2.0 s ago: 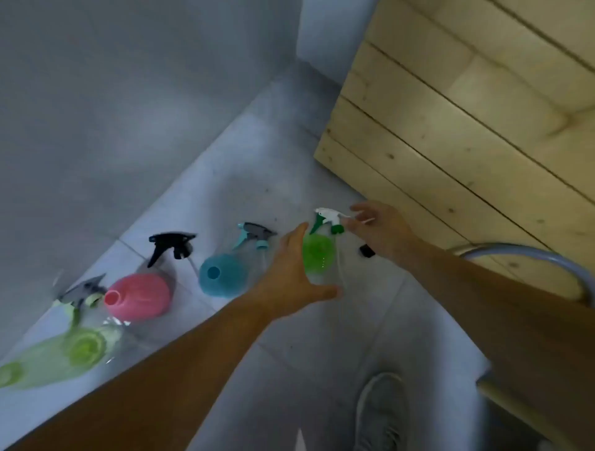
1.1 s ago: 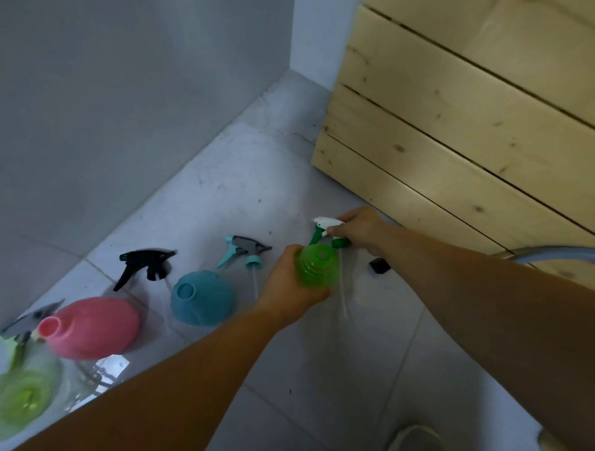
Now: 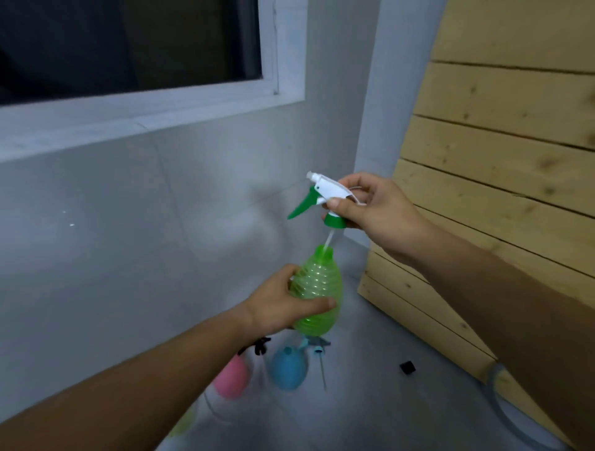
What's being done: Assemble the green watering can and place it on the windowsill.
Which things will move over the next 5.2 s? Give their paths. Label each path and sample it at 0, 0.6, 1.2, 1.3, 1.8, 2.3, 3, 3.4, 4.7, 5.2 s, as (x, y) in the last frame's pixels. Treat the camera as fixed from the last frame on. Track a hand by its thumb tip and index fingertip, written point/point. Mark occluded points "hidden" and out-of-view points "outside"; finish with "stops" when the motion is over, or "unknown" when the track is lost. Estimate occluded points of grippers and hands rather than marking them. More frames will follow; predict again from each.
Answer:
green ribbed bottle: (317, 294) (281, 299) (282, 313) (284, 313) (283, 311) (283, 310) (288, 306) (287, 303) (281, 281) (265, 147)
white and green spray head: (328, 193) (305, 200) (321, 215) (322, 215) (318, 215) (318, 216) (321, 214) (325, 215) (311, 204) (252, 60)
left hand: (331, 304)/(314, 283) (295, 304)/(289, 282) (294, 296)/(303, 283) (294, 295)/(305, 283) (296, 295)/(303, 280) (298, 296)/(299, 283) (302, 293)/(300, 279) (306, 294)/(298, 278) (300, 285)/(286, 262) (262, 132)/(250, 134)
right hand: (329, 204)/(333, 192) (302, 215)/(300, 205) (313, 245)/(300, 227) (313, 245)/(300, 228) (302, 242)/(298, 226) (300, 244)/(299, 232) (299, 240)/(301, 233) (296, 238)/(302, 236) (306, 230)/(312, 210) (276, 142)/(276, 131)

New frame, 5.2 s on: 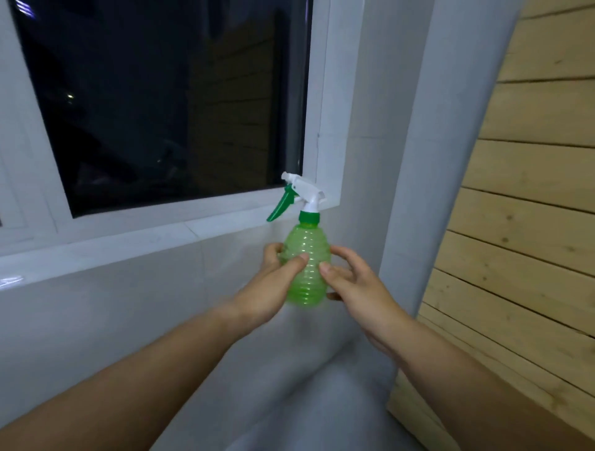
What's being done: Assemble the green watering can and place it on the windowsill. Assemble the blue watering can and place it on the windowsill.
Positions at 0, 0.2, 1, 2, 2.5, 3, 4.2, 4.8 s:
green ribbed bottle: (306, 264) (305, 204) (291, 182) stops
white and green spray head: (303, 193) (308, 142) (289, 147) hidden hidden hidden (288, 157) (288, 157)
blue bottle: outside outside outside outside outside outside (310, 450) outside
grey and blue spray head: outside outside outside outside outside outside (401, 288) (340, 365)
left hand: (306, 255)/(293, 251) (312, 195)/(297, 192) (294, 179)/(285, 179) (320, 413)/(307, 411) outside outside outside/(328, 425) outside/(329, 428)
right hand: (320, 267)/(319, 253) (317, 205)/(315, 191) (299, 183)/(304, 172) (342, 423)/(344, 428) outside outside (396, 306)/(403, 294) (333, 409)/(330, 369)

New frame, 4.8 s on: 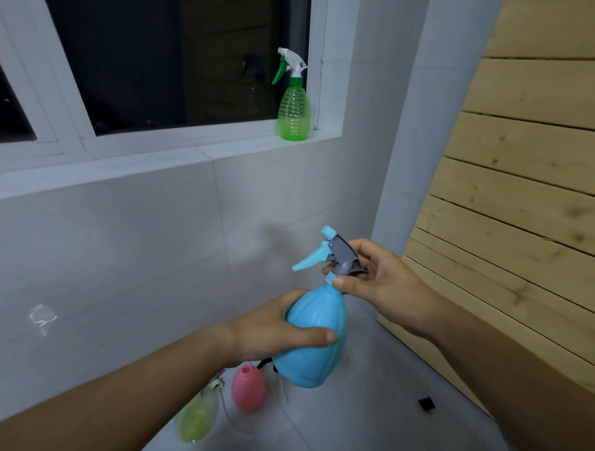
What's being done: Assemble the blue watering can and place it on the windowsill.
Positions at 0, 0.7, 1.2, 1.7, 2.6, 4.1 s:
blue bottle: (312, 336) (310, 335) (318, 329) (332, 331) (333, 330) (324, 306)
grey and blue spray head: (338, 253) (340, 256) (342, 250) (336, 249) (335, 247) (327, 223)
left hand: (335, 334)/(328, 301) (336, 330)/(330, 305) (340, 317)/(331, 298) (350, 337)/(328, 308) (347, 309)/(348, 313) (338, 284)/(327, 275)
right hand: (332, 280)/(330, 254) (331, 282)/(329, 258) (329, 266)/(325, 267) (330, 265)/(328, 262) (333, 259)/(329, 262) (341, 244)/(331, 242)

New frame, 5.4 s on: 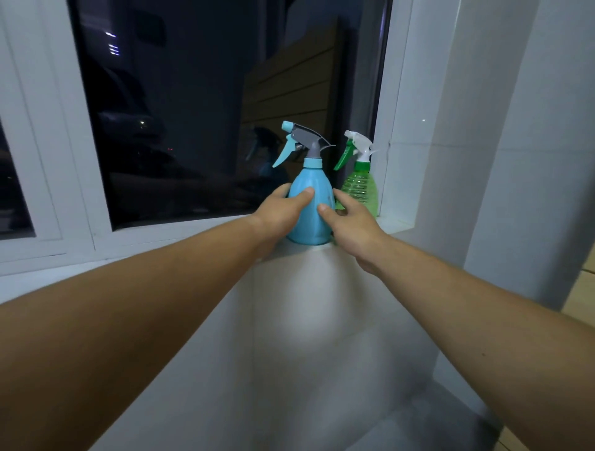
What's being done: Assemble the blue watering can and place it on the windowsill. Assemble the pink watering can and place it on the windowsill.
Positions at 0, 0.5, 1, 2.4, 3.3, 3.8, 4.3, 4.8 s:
left hand: (312, 190)/(308, 190) (312, 204)/(286, 202) outside outside outside outside outside outside
right hand: (320, 203)/(332, 186) (349, 238)/(360, 226) outside outside (577, 403)/(577, 376) outside outside outside

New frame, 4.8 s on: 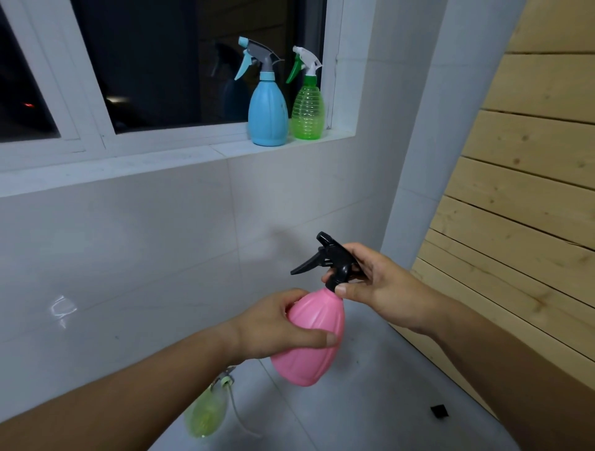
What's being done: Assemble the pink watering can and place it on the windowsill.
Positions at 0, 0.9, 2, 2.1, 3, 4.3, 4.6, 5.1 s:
pink bottle: (311, 338) (311, 336) (329, 334) (327, 339) (318, 327) (215, 118) (207, 120) (208, 120)
black spray head: (335, 259) (337, 257) (334, 254) (331, 258) (325, 245) (199, 43) (187, 52) (191, 52)
left hand: (333, 339)/(325, 307) (337, 334)/(326, 304) (344, 332)/(330, 308) (353, 341)/(327, 311) (343, 327)/(326, 299) (211, 110)/(207, 102) (203, 112)/(198, 105) (202, 113)/(172, 104)
right hand: (339, 290)/(328, 261) (327, 285)/(330, 269) (327, 268)/(328, 276) (324, 273)/(325, 279) (327, 265)/(321, 263) (224, 112)/(232, 102) (217, 114)/(222, 100) (227, 117)/(240, 97)

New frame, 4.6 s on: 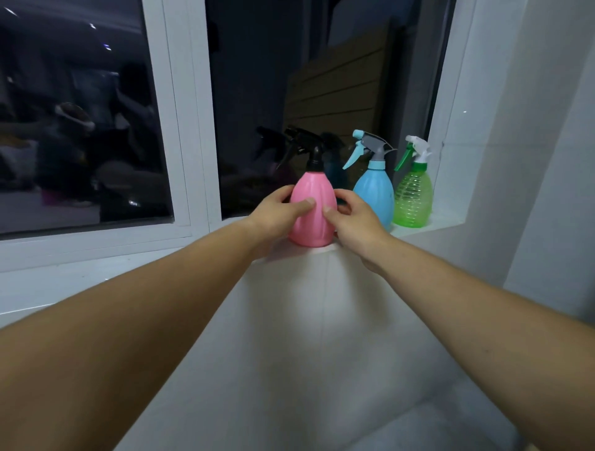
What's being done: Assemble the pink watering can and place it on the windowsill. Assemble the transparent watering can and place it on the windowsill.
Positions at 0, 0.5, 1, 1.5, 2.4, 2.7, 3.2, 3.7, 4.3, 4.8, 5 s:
grey and pale green spray head: outside outside outside outside outside outside (523, 341) outside (538, 427) (523, 430) (537, 414)
left hand: (312, 204)/(304, 193) (313, 206)/(278, 191) (300, 353)/(297, 348) outside outside outside outside outside outside outside outside
right hand: (326, 206)/(330, 190) (339, 211)/(352, 188) (346, 361)/(346, 344) outside outside outside (515, 360)/(516, 353) outside outside/(525, 428) outside/(508, 423) outside/(517, 406)

